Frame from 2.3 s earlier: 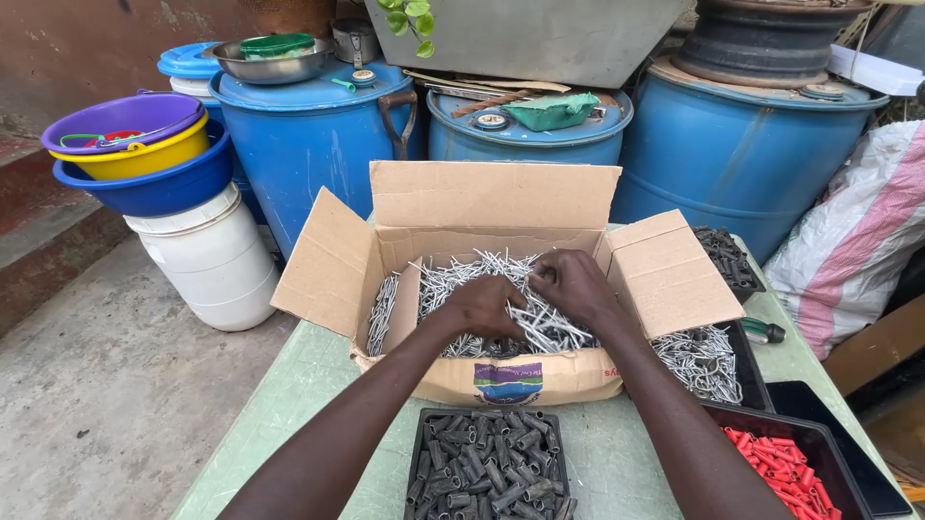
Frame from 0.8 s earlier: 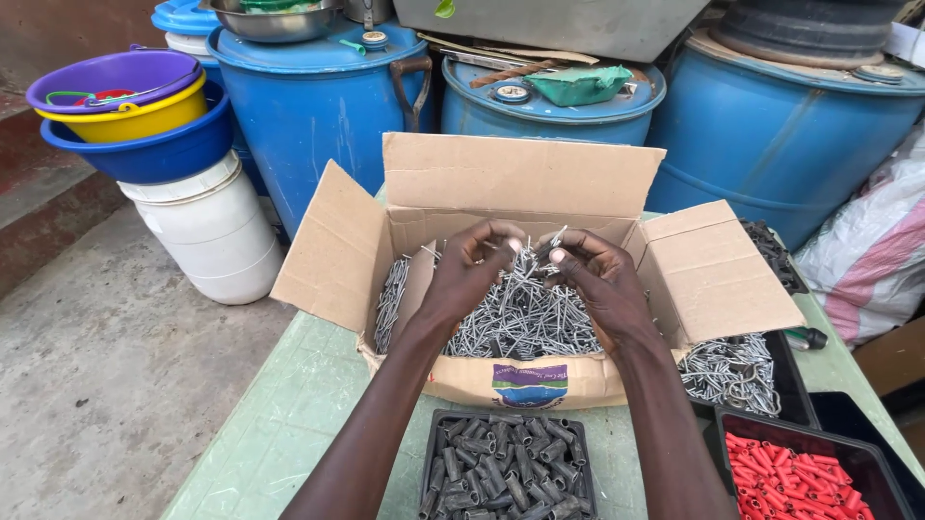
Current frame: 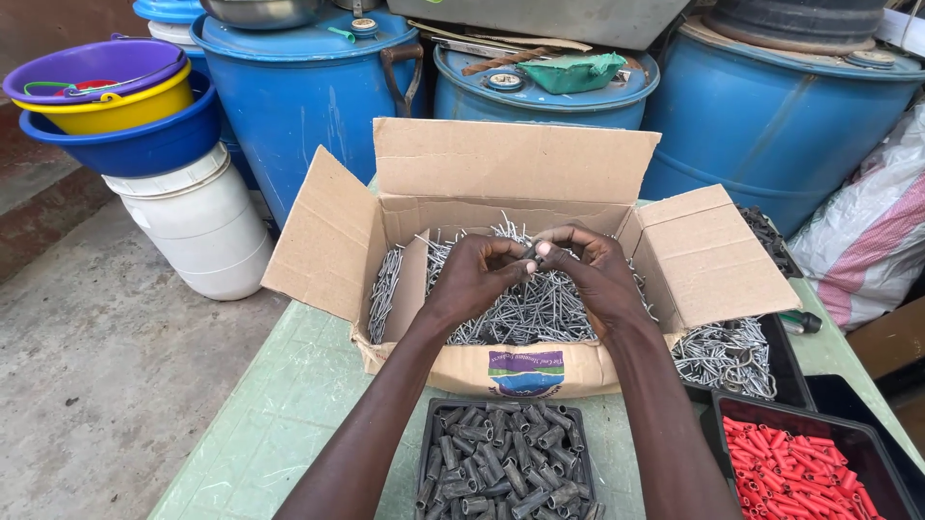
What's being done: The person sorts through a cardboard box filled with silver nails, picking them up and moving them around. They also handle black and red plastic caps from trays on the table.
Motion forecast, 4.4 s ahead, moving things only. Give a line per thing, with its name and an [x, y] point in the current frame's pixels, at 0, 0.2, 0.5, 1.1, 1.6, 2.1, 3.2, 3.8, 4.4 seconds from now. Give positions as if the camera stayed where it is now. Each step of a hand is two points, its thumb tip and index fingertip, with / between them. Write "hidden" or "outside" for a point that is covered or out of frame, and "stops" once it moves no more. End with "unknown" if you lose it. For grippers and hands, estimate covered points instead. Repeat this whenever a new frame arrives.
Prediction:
handful of black plastic caps: [535, 256] [560, 258] [559, 258] [566, 259] [557, 260] [598, 250] [621, 243] [600, 226] [605, 253]
left hand: [535, 270]/[541, 261] [530, 277]/[532, 269] [527, 273]/[529, 257] [515, 284]/[530, 266] [510, 281]/[527, 271] [517, 266]/[527, 250] [556, 272]/[543, 264] [553, 218]/[552, 215] [480, 253]/[490, 248]
right hand: [538, 249]/[536, 240] [556, 237]/[547, 232] [541, 242]/[541, 231] [545, 263]/[543, 262] [543, 263]/[540, 263] [600, 215]/[591, 229] [629, 203]/[616, 225] [580, 214]/[569, 226] [605, 202]/[587, 228]

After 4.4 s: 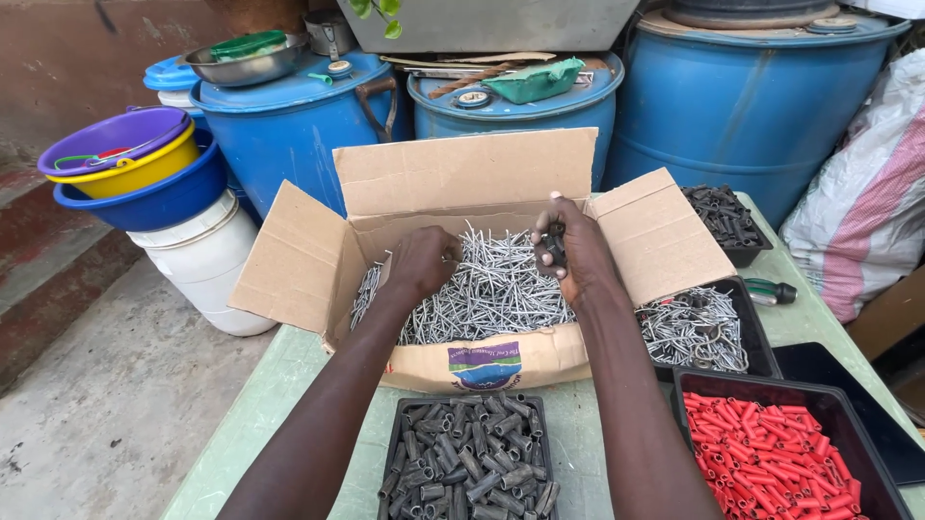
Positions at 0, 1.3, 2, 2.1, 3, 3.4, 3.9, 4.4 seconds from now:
handful of black plastic caps: [552, 246] [765, 165] [809, 161] [812, 160] [697, 174] [778, 167] [778, 170] [772, 176]
left hand: [453, 261]/[463, 255] [559, 225]/[562, 217] [567, 230]/[571, 232] [576, 208]/[572, 211] [572, 216]/[563, 224] [481, 287]/[511, 263] [451, 311]/[461, 287] [502, 325]/[518, 270]
right hand: [546, 198]/[533, 224] [796, 66]/[743, 120] [846, 60]/[785, 117] [851, 56]/[788, 109] [671, 106]/[651, 116] [790, 68]/[756, 111] [784, 74]/[751, 117] [777, 77]/[741, 123]

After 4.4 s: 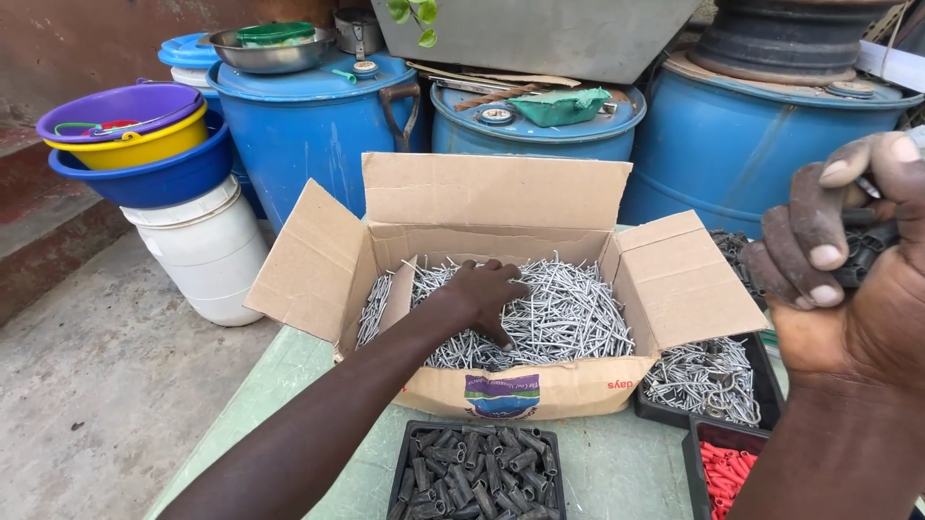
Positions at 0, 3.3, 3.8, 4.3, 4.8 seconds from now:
handful of black plastic caps: [861, 248] hidden hidden [737, 262] [578, 246]
left hand: [508, 350]/[529, 294] [484, 341]/[481, 346] [489, 342]/[489, 343] [525, 264]/[529, 266] [519, 228]/[520, 238]

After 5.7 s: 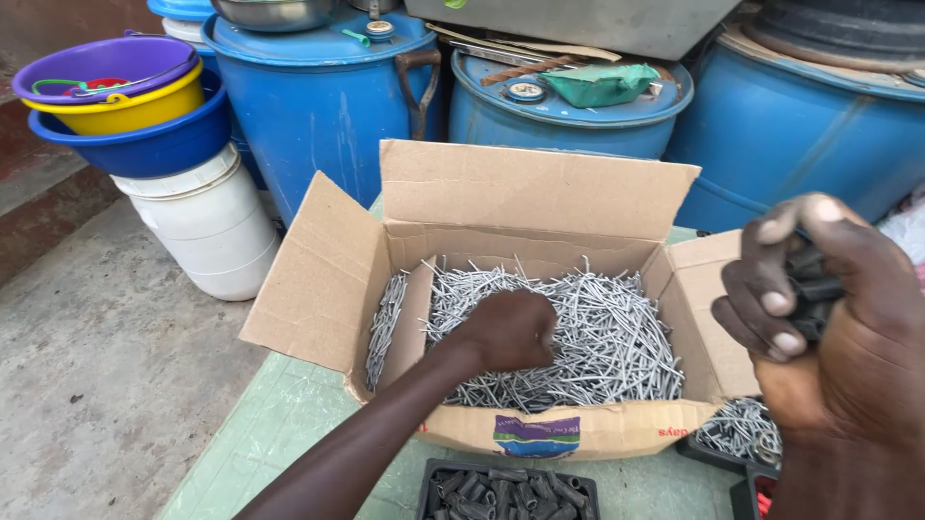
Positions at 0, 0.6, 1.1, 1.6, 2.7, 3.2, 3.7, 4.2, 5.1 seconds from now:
handful of black plastic caps: [812, 286] [596, 281] [559, 325] [561, 335] outside outside outside hidden hidden
pile of silver nails: [549, 339] [549, 339] [549, 339] [549, 339] [549, 339] [549, 339] [549, 339] [549, 339] [518, 331]
left hand: [543, 356]/[536, 351] [559, 295]/[570, 280] [528, 240]/[533, 232] [525, 223]/[542, 212] [580, 252]/[599, 247] [599, 297]/[616, 283] outside/[476, 510] outside [482, 331]/[505, 292]
right hand: [807, 211]/[769, 242] [571, 274]/[556, 284] [546, 278]/[537, 302] [539, 285]/[544, 320] outside [671, 490]/outside [533, 483]/outside outside [523, 414]/[495, 317]

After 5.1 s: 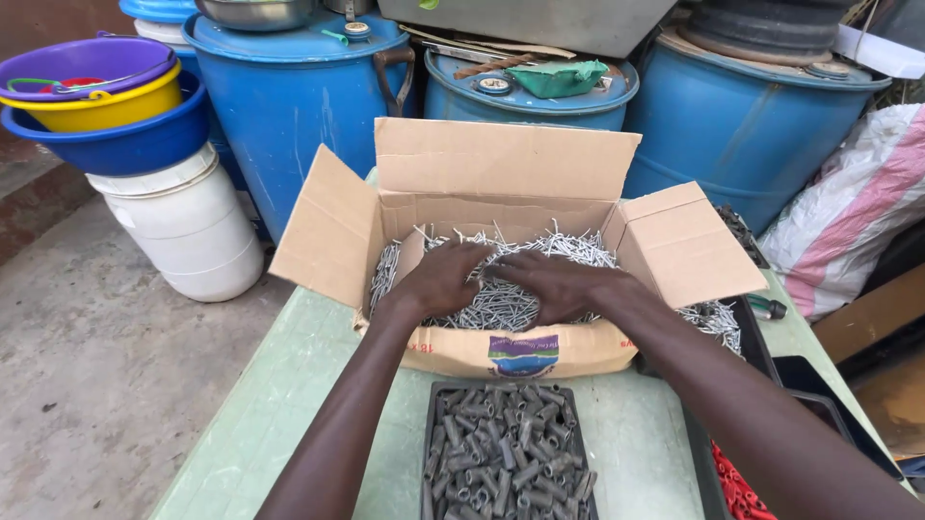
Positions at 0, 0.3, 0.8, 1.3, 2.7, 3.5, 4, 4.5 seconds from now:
left hand: [473, 284]/[489, 253] [487, 332]/[492, 266] [474, 337]/[488, 255] [474, 294]/[471, 254] [467, 258]/[457, 233] [483, 277]/[489, 277] [491, 275]/[494, 260] [463, 267]/[476, 267]
right hand: [512, 345]/[483, 272] [516, 363]/[484, 281] [513, 325]/[495, 284] [512, 289]/[491, 246] [528, 266]/[540, 265] [520, 236]/[517, 228] [529, 229]/[525, 219] [502, 291]/[505, 291]

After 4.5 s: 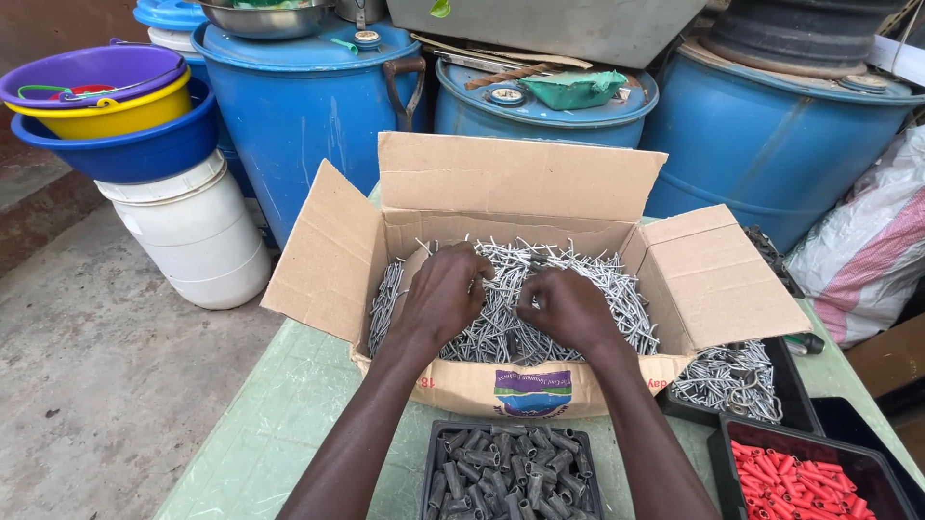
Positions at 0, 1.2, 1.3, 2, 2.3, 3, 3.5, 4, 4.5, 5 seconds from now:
small bunch of black plastic caps: hidden [579, 256] [581, 255] [563, 261] [569, 265] [565, 265] [556, 275] [563, 280] [572, 275] [588, 285]
bent silver nail: hidden hidden hidden [526, 237] [545, 234] [541, 232] [525, 218] [504, 211] hidden hidden
left hand: [476, 285]/[489, 285] [449, 244]/[464, 234] [449, 243]/[465, 236] [520, 271]/[525, 260] [549, 256]/[555, 244] [539, 252]/[541, 234] [541, 234]/[539, 226] [511, 219]/[511, 208] [504, 348]/[515, 324] [505, 342]/[512, 344]
right hand: [518, 311]/[521, 312] [563, 224]/[576, 248] [563, 231]/[576, 258] [537, 272]/[543, 252] [546, 269]/[548, 256] [532, 268]/[542, 261] [524, 276]/[522, 267] [538, 270]/[533, 268] [551, 275]/[544, 264] [579, 252]/[567, 254]

